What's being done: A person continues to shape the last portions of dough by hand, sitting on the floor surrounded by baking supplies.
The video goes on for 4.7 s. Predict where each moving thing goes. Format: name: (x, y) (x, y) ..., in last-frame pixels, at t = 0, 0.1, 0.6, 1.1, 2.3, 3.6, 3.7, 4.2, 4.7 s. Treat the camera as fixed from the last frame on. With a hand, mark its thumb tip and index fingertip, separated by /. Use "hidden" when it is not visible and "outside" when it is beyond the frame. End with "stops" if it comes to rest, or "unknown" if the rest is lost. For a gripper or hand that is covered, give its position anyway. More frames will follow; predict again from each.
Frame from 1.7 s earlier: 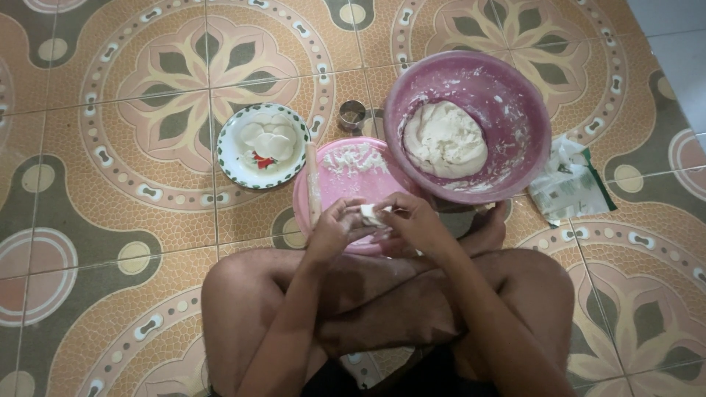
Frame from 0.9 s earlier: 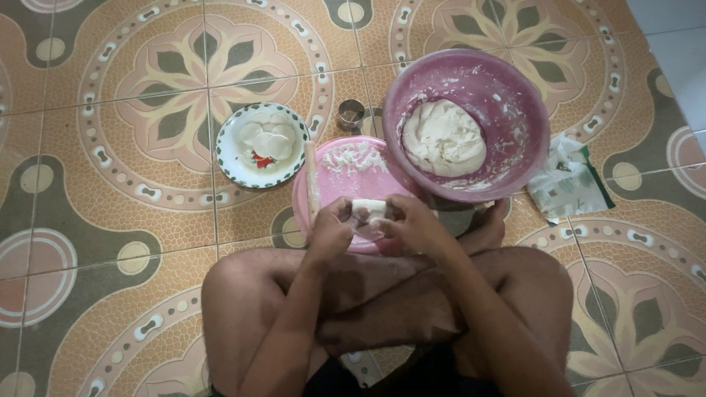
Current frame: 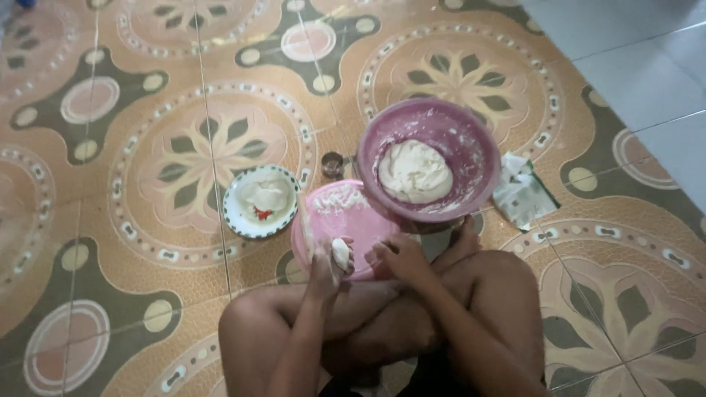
small piece of white dough: (341, 254) (343, 254) (347, 257) (354, 266) (352, 243) (339, 171) (342, 178) (338, 190) (353, 194)
left hand: (327, 233)/(351, 241) (337, 240)/(346, 238) (365, 263)/(357, 239) (350, 240)/(360, 240) (334, 234)/(340, 226) (319, 172)/(333, 171) (320, 166)/(340, 168) (302, 165)/(341, 167) (321, 174)/(347, 174)
right hand: (375, 243)/(378, 249) (378, 247)/(380, 254) (370, 254)/(371, 261) (344, 281)/(354, 253) (338, 243)/(334, 241) (348, 149)/(329, 170) (352, 151)/(338, 185) (333, 184)/(332, 180) (363, 167)/(348, 194)

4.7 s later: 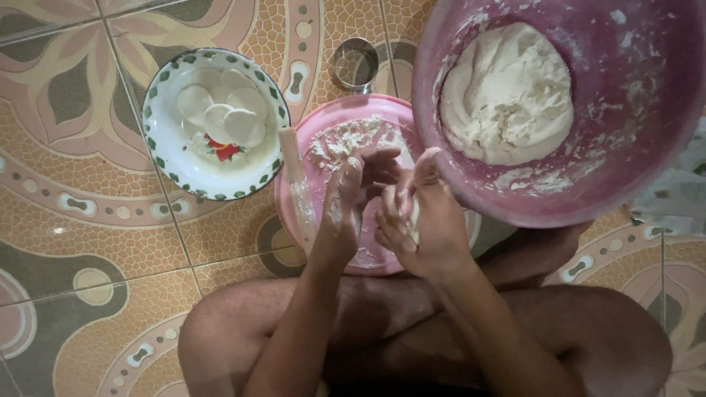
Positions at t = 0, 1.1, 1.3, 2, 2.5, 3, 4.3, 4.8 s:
small piece of white dough: (411, 215) (388, 190) (405, 197) (384, 191) (424, 199) (407, 195) (392, 169) (410, 177)
left hand: (347, 163)/(399, 151) (332, 160)/(389, 158) (306, 157)/(386, 146) (328, 156)/(381, 148) (315, 158)/(385, 144) (310, 153)/(362, 131) (304, 149)/(343, 139) (305, 151)/(346, 138)
right hand: (438, 151)/(402, 215) (408, 149)/(370, 154) (410, 167)/(378, 164) (405, 169)/(373, 156) (462, 147)/(409, 183) (415, 161)/(397, 135) (379, 184)/(383, 152) (412, 173)/(399, 138)

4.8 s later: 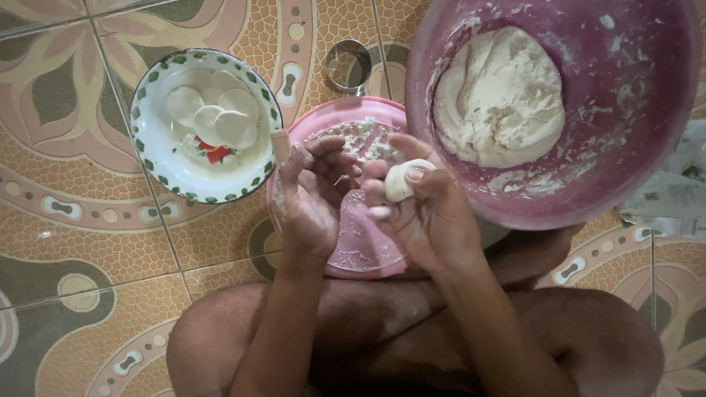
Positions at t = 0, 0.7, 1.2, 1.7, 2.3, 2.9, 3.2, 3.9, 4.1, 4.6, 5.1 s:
small piece of white dough: (405, 179) (428, 207) (374, 192) (423, 213) (388, 161) (426, 210) (442, 211) (394, 176) (397, 175) (424, 193) (430, 200)
left hand: (298, 153)/(340, 140) (306, 154)/(344, 145) (303, 154)/(340, 143) (304, 153)/(344, 143) (326, 154)/(328, 125) (339, 159)/(366, 151) (341, 160)/(368, 152) (347, 158)/(364, 145) (345, 155)/(367, 145) (347, 159)/(368, 150) (353, 157)/(371, 150)
right hand: (406, 175)/(394, 139) (458, 143)/(421, 196) (376, 187)/(371, 165) (453, 142)/(409, 206) (434, 145)/(380, 136) (451, 136)/(414, 201) (471, 143)/(412, 121) (415, 163)/(386, 127) (426, 149)/(412, 106) (460, 139)/(418, 167) (473, 132)/(413, 163)

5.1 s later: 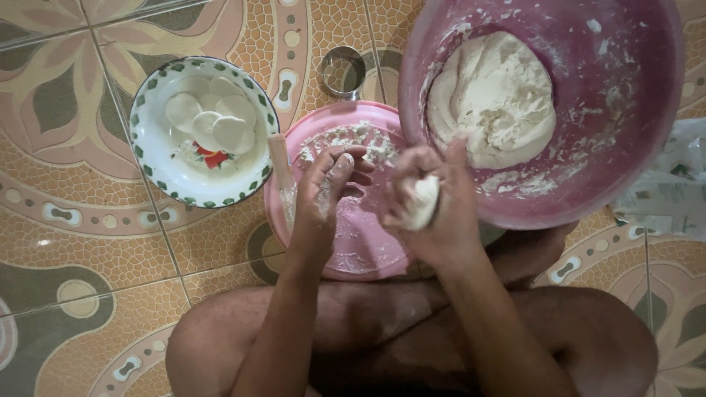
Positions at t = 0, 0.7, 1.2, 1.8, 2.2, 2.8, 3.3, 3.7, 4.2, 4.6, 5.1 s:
small piece of white dough: (422, 202) (453, 197) (404, 177) (415, 202) (441, 220) (389, 174) (413, 183) (450, 208) (395, 178) (400, 168) (414, 180)
left hand: (347, 161)/(365, 154) (350, 161)/(366, 154) (319, 158)/(359, 152) (339, 160)/(362, 153) (343, 161)/(365, 153) (343, 165)/(344, 144) (348, 166)/(366, 158) stops
right hand: (463, 135)/(405, 166) (488, 144)/(444, 207) (406, 158)/(377, 153) (451, 138)/(395, 176) (469, 140)/(437, 215) (398, 164)/(387, 131) (420, 146)/(397, 145) (484, 136)/(440, 198) (413, 151)/(392, 135) (423, 155)/(401, 124) (419, 151)/(394, 132)

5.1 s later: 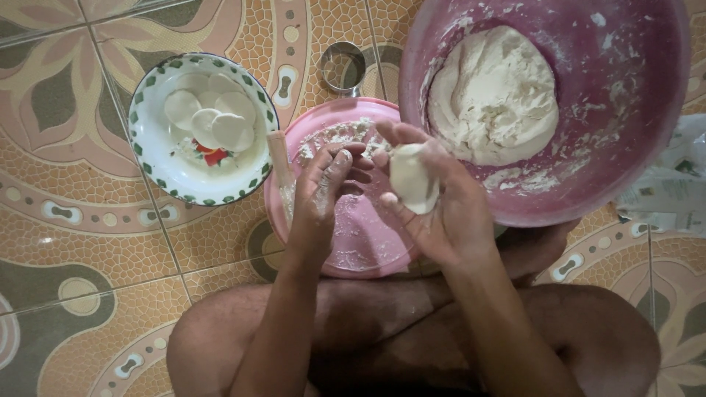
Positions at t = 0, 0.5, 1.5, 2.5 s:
small piece of white dough: (414, 178) (440, 214) (419, 189) (392, 183)
right hand: (419, 147)/(394, 128) (475, 125)/(438, 196) (452, 129)/(414, 142) (400, 177)/(401, 133)

